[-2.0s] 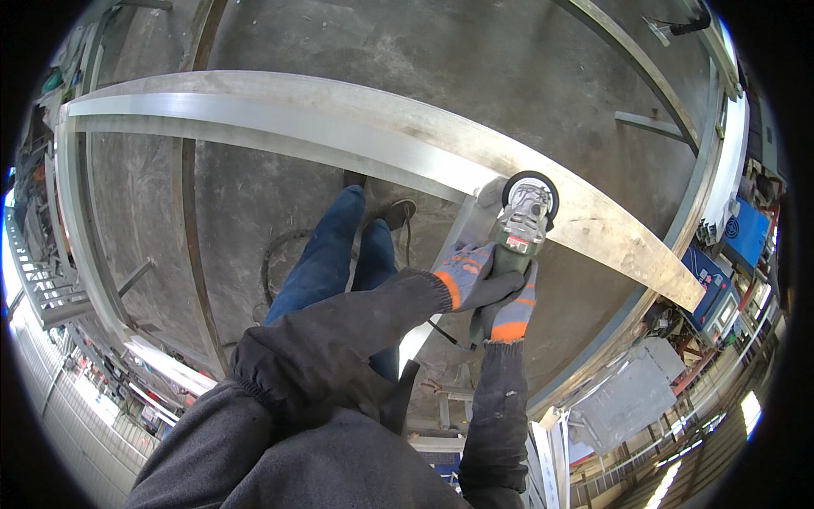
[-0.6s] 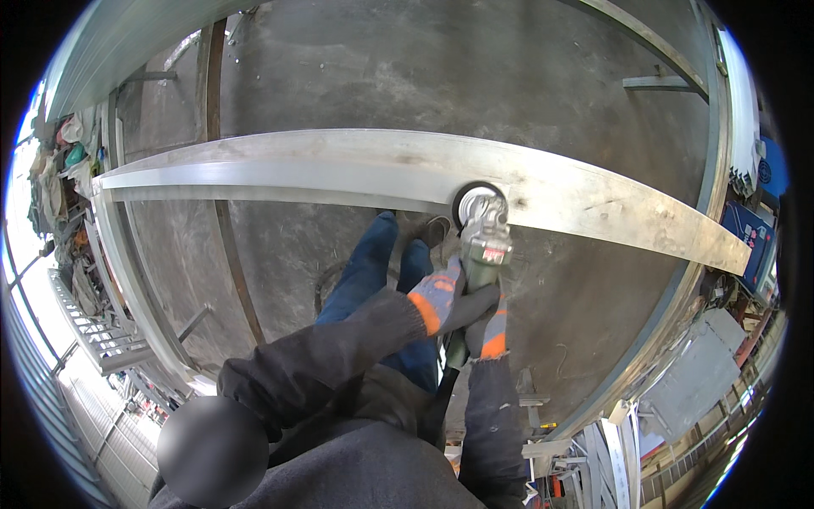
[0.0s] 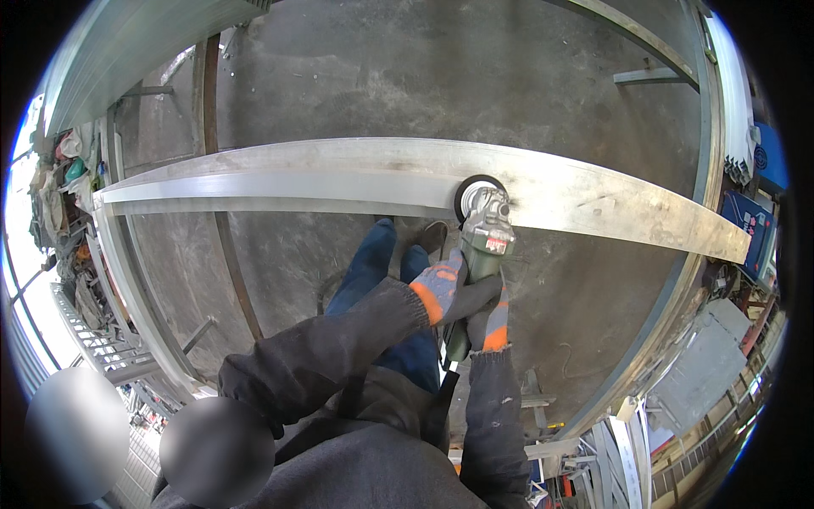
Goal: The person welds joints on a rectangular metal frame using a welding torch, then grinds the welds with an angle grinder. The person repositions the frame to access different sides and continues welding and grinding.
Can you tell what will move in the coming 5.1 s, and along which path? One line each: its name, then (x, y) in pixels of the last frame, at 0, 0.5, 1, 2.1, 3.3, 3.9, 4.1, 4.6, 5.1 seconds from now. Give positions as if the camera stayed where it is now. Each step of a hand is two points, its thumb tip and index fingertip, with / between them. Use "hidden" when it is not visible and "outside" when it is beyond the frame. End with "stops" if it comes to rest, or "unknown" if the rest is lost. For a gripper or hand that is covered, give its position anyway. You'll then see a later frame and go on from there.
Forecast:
green and silver angle grinder: (486, 244) (491, 258) (474, 298) (473, 260) (426, 256) (433, 244) (434, 235) (456, 224) (395, 236)
left hand: (497, 290)/(488, 285) (497, 296)/(493, 281) (482, 333)/(471, 316) (463, 287)/(459, 278) (433, 279)/(423, 264) (418, 273)/(414, 255) (419, 274)/(418, 260) (434, 253)/(431, 245) (356, 283)/(364, 255)
right hand: (453, 289)/(470, 263) (461, 291)/(479, 268) (442, 325)/(460, 309) (448, 285)/(458, 278) (396, 265)/(430, 260) (387, 256)/(410, 257) (385, 251)/(412, 251) (396, 242)/(417, 236) (371, 260)/(393, 232)

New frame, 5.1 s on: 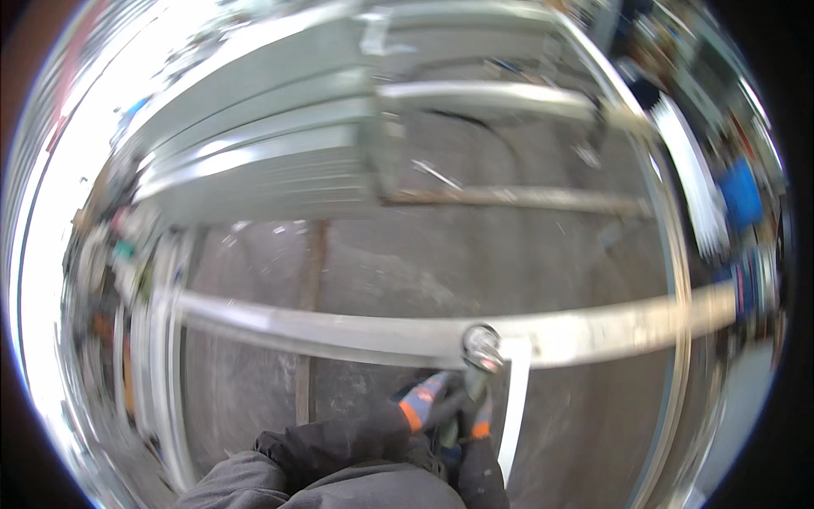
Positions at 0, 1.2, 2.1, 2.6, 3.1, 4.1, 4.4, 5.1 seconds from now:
green and silver angle grinder: (477, 372) hidden (238, 358) (238, 370) (254, 359) (203, 364) (174, 325) (185, 275)
right hand: (457, 391)/(468, 376) (308, 395)/(316, 388) (238, 364)/(250, 366) (244, 376)/(254, 379) (256, 373)/(269, 372) (202, 378)/(218, 377) (173, 334)/(184, 333) (188, 289)/(192, 281)

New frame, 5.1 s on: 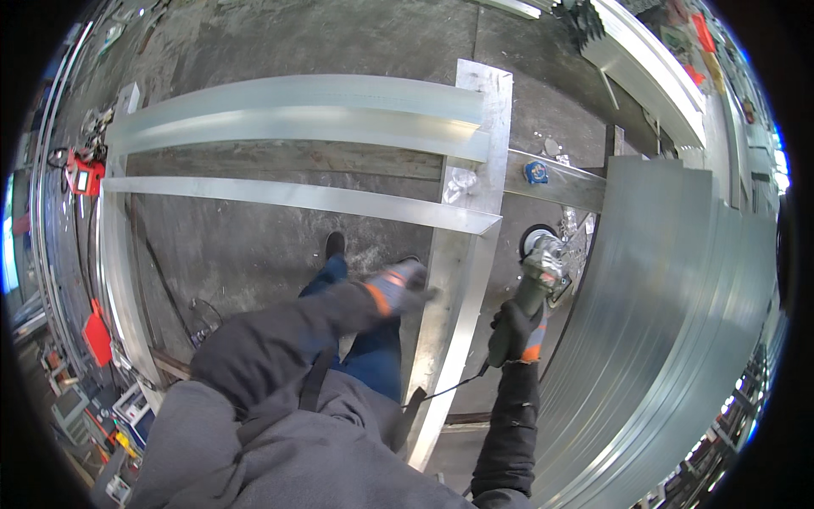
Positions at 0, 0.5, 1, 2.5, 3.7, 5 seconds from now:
green and silver angle grinder: (535, 285) (502, 281) (498, 286) (473, 278) (497, 274) (467, 297)
left hand: (427, 296)/(418, 272) (509, 308)/(503, 292) (509, 310)/(504, 294) (480, 308)/(446, 294) (499, 295)/(490, 283) (477, 317)/(455, 305)
right hand: (509, 304)/(521, 296) (484, 307)/(499, 293) (479, 309)/(500, 294) (440, 305)/(454, 293) (465, 293)/(490, 290) (435, 320)/(454, 313)

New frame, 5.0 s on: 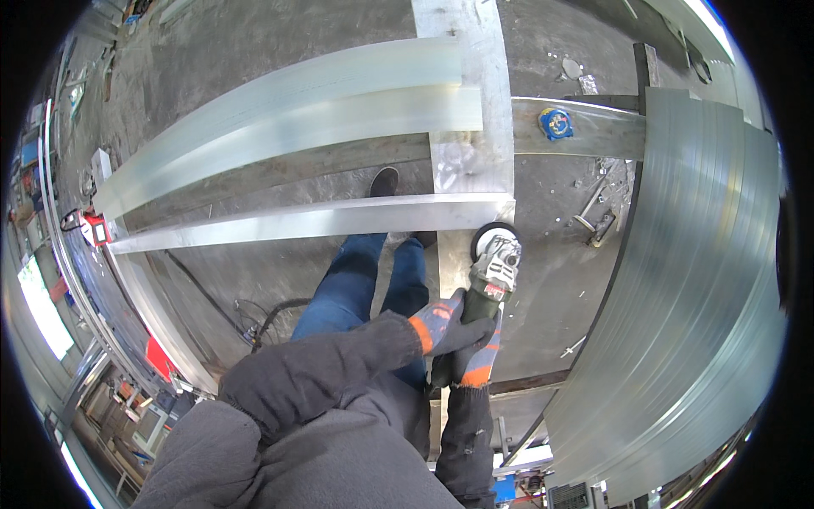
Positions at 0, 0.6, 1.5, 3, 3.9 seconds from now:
green and silver angle grinder: (486, 290) (475, 267) (455, 259) (477, 283) (436, 258)
left hand: (492, 327)/(471, 303) (481, 314)/(452, 290) (451, 305)/(440, 300) (472, 302)/(461, 293) (440, 291)/(428, 273)
right hand: (453, 317)/(476, 303) (436, 304)/(459, 279) (414, 292)/(437, 270) (444, 296)/(466, 295) (398, 288)/(421, 265)

